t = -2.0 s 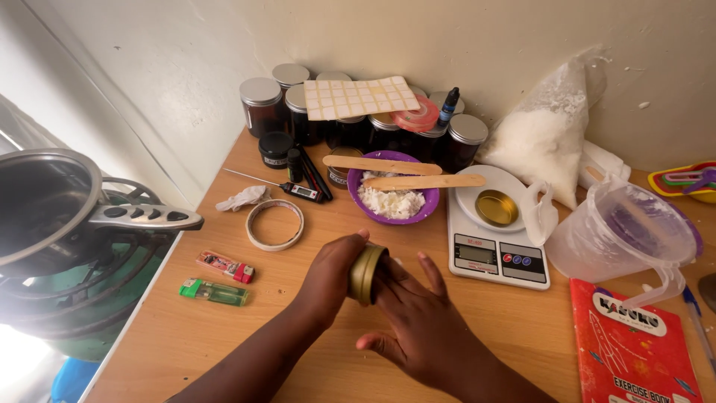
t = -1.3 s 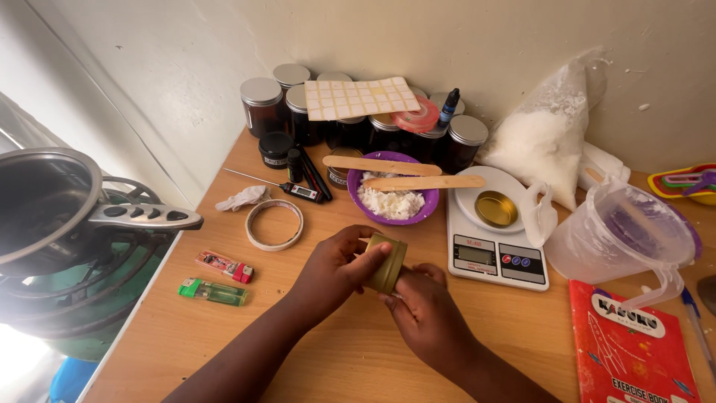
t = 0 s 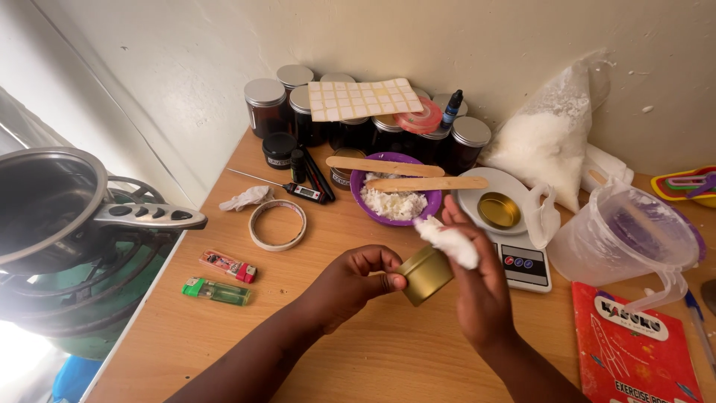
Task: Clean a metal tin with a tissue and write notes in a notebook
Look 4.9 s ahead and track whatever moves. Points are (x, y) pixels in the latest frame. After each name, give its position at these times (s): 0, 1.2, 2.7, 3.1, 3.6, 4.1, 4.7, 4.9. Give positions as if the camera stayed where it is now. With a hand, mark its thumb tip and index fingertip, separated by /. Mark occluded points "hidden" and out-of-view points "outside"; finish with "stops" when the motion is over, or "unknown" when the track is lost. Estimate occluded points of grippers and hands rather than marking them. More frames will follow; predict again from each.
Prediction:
gold metal tin: (425, 274) (410, 272) (417, 276) (428, 281) (404, 271) (416, 276) (391, 238) (395, 242)
white tissue: (447, 241) (419, 251) (427, 260) (401, 315) (419, 259) (430, 261) (413, 280) (456, 244)
left hand: (404, 282)/(401, 277) (405, 277)/(401, 279) (414, 290)/(399, 306) (393, 299)/(407, 308) (408, 286)/(412, 296) (397, 294)/(412, 306) (384, 273)/(393, 275) (384, 249)/(385, 259)
right hand: (452, 252)/(444, 222) (432, 274)/(421, 229) (439, 260)/(410, 236) (432, 246)/(401, 275) (418, 272)/(400, 243) (444, 257)/(409, 238) (430, 266)/(416, 256) (452, 258)/(447, 228)

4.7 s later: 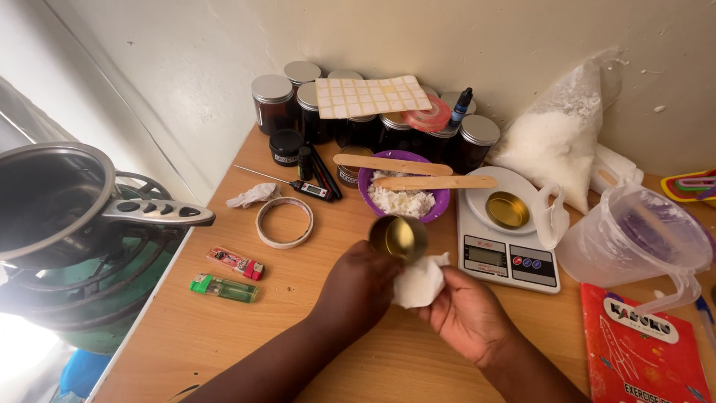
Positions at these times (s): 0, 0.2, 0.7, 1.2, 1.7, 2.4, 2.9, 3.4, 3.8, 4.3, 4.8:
gold metal tin: (398, 238) (402, 242) (408, 248) hidden hidden (430, 283) (402, 255) (396, 262) (394, 270) (390, 279) (390, 279)
white tissue: (420, 281) (464, 246) (423, 281) (416, 280) (399, 272) (406, 285) (417, 285) (430, 270) (434, 279) (259, 173) (254, 192)
gold tin lid: (507, 209) (507, 209) (507, 209) (507, 209) (507, 209) (507, 209) (507, 209) (507, 209) (507, 209) (507, 209) (466, 244)
left hand: (391, 273)/(400, 276) (391, 249)/(392, 259) (393, 255)/(386, 267) (403, 288)/(408, 293) (402, 280)/(411, 273) (368, 282)/(409, 290) (396, 317)/(421, 273) (419, 328)/(404, 286) (412, 295)/(437, 263) (256, 193)/(257, 170) (375, 305)/(367, 224)
right hand: (436, 267)/(422, 257) (461, 260)/(455, 229) (414, 295)/(439, 238) (413, 298)/(396, 266) (411, 287)/(396, 258) (433, 259)/(401, 286) (430, 254)/(389, 266) (444, 252)/(423, 275) (470, 285)/(408, 273) (466, 224)/(442, 224) (464, 252)/(465, 244)

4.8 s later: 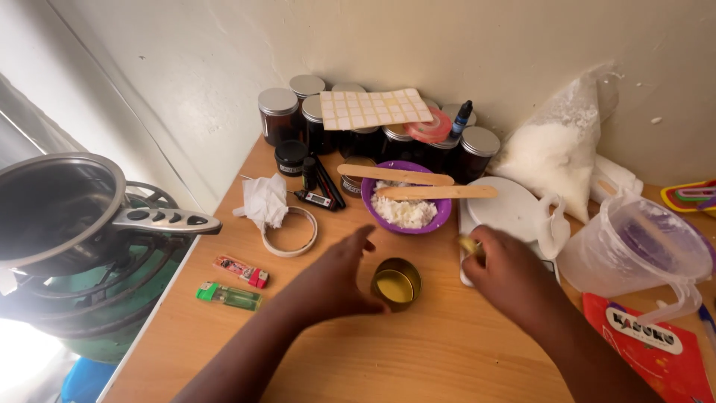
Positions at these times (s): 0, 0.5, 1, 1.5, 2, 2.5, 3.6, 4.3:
gold metal tin: (396, 284) (399, 277) (398, 280) (404, 281) (365, 274) (315, 266) stops
gold tin lid: (471, 247) (401, 261) (400, 265) (405, 266) (365, 260) (315, 252) stops
red exercise book: (649, 351) (649, 351) (649, 351) (649, 351) (646, 352) (496, 377) (504, 282) (449, 341)
left hand: (382, 307)/(373, 228) (392, 294)/(392, 236) (368, 292)/(395, 246) (412, 319)/(402, 241) (334, 281)/(349, 236) (425, 363)/(429, 305) (421, 299)/(419, 281) (383, 284)/(394, 263)
right hand: (469, 255)/(470, 248) (422, 265)/(414, 249) (413, 264)/(406, 238) (416, 263)/(412, 231) (589, 348)/(591, 343) unknown

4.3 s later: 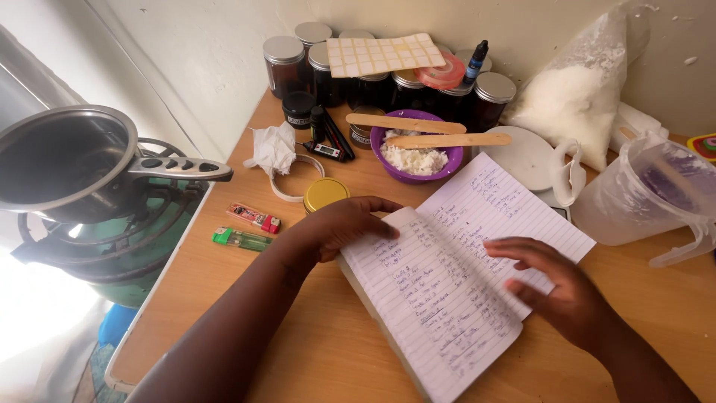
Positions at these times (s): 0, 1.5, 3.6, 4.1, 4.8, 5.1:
red exercise book: (461, 274) (436, 271) (424, 255) (424, 255) (429, 267) (425, 268)
blue ballpoint pen: hidden hidden (557, 247) (531, 242) (599, 233) (523, 240)
left hand: (395, 233)/(407, 215) (380, 173)/(391, 182) (489, 389)/(518, 384) unknown
right hand: (514, 290)/(489, 258) (485, 322)/(451, 298) (535, 231)/(521, 232) (480, 241)/(474, 241) (555, 211)/(521, 218) (508, 230)/(523, 212)

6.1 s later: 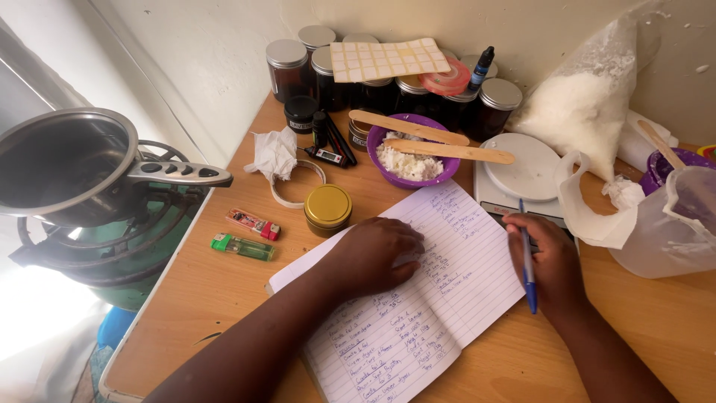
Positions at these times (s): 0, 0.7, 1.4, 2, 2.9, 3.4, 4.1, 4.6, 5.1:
red exercise book: (408, 291) (416, 287) (413, 289) (402, 290) (407, 289) (406, 285) (408, 275) stops
blue ballpoint pen: (527, 256) (506, 181) (529, 212) (490, 263) (547, 214) (530, 247) (574, 232) (574, 234) (569, 238)
white digital kitchen scale: (524, 194) (526, 192) (562, 212) (562, 209) (571, 217) (584, 221) stops
left hand: (416, 263)/(418, 257) (413, 261)/(411, 263) (416, 270)/(412, 261) (410, 279)/(407, 262) (417, 287)/(406, 264) (416, 350)/(425, 257) (413, 332)/(438, 288) (410, 340)/(440, 311) (415, 334)/(438, 310)
right hand: (509, 231)/(502, 220) (487, 181)/(505, 156) (517, 202)/(524, 187) (479, 248)/(482, 239) (525, 214)/(549, 189) (509, 227)/(515, 203) (508, 219)/(508, 225) (509, 220)/(504, 230) (501, 226)/(502, 236)

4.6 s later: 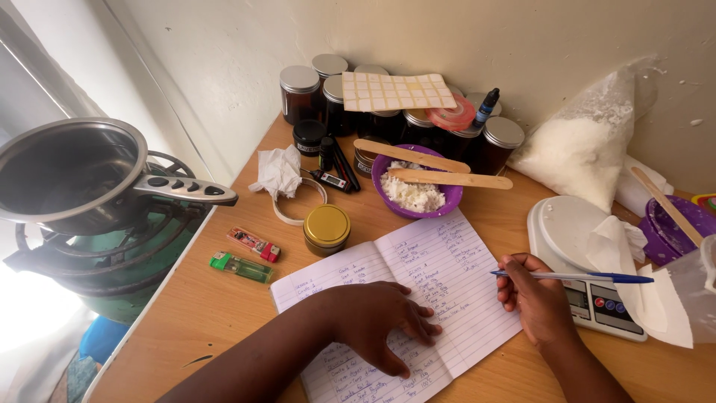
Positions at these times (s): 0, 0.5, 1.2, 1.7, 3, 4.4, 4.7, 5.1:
blue ballpoint pen: (572, 275) (567, 279) (541, 297) (546, 306) (522, 305) (551, 274) (549, 273) (537, 274)
left hand: (404, 376)/(436, 346) (409, 370)/(434, 345) (413, 383)/(439, 355) (410, 380)/(440, 354) (413, 381)/(440, 354) (407, 384)/(433, 358) (416, 375)/(430, 354) (417, 384)/(442, 329)
right hand: (507, 256)/(503, 266) (500, 261)/(501, 272) (471, 283)/(479, 299) (470, 302)/(483, 317) (454, 306)/(469, 322) (487, 267)/(494, 282) (481, 267)/(488, 281) (470, 270)/(483, 285)

